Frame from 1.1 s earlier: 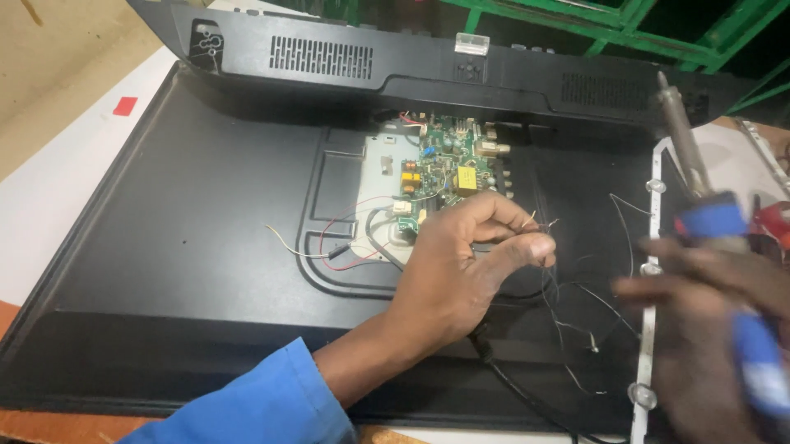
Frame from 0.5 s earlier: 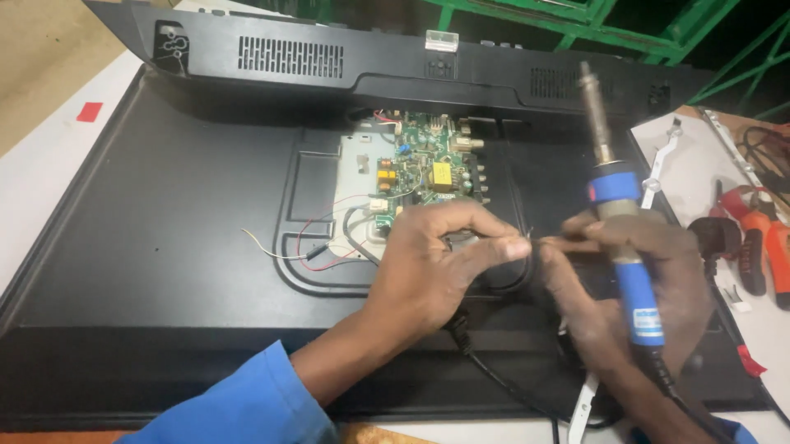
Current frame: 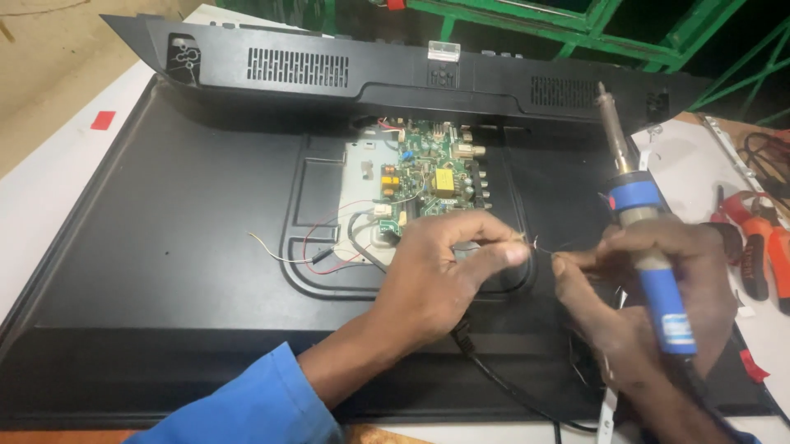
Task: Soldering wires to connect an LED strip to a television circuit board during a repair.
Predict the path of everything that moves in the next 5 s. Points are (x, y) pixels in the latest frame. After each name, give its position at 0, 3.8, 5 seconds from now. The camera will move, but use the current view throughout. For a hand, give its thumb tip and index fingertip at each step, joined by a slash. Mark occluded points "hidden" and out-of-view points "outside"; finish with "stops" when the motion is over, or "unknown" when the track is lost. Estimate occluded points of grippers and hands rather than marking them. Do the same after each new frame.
blue-handled soldering iron: (638, 215) hidden (697, 300)
white LED strip: (620, 300) (599, 260) (599, 260)
thin cream-colored wire: (516, 239) (502, 232) (486, 231)
thin black lead wire: (547, 252) (508, 284) (497, 297)
left hand: (524, 248)/(520, 262) (501, 237)/(497, 262) (498, 230)/(499, 250)

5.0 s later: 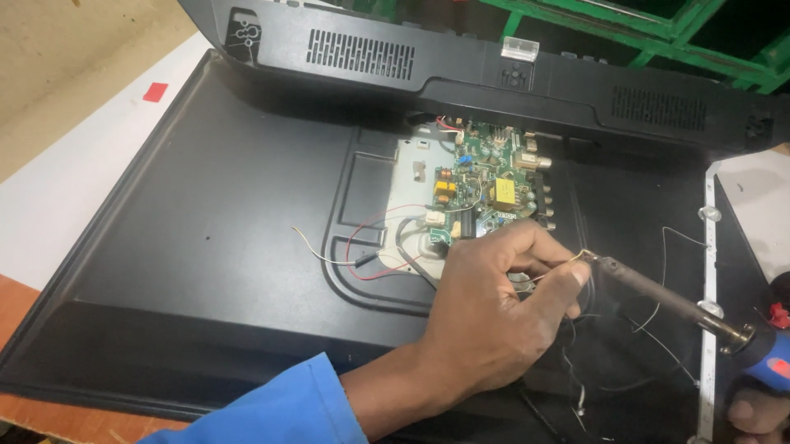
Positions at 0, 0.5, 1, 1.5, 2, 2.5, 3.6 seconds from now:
blue-handled soldering iron: (760, 350) (747, 321) (729, 281) (766, 263) outside hidden outside
white LED strip: (709, 317) (709, 317) (709, 317) outside (715, 326) stops
thin cream-colored wire: (565, 263) (562, 262) (575, 257) (573, 246) (584, 266) (594, 266) hidden
thin black lead wire: (571, 339) (572, 341) (593, 352) (649, 283) (635, 318) (650, 343) (679, 337)
left hand: (582, 265)/(577, 285) (579, 265)/(571, 282) (597, 270)/(569, 263) (589, 258)/(561, 257) (592, 273)/(570, 276) (603, 273)/(584, 284) (654, 370)/(633, 327)

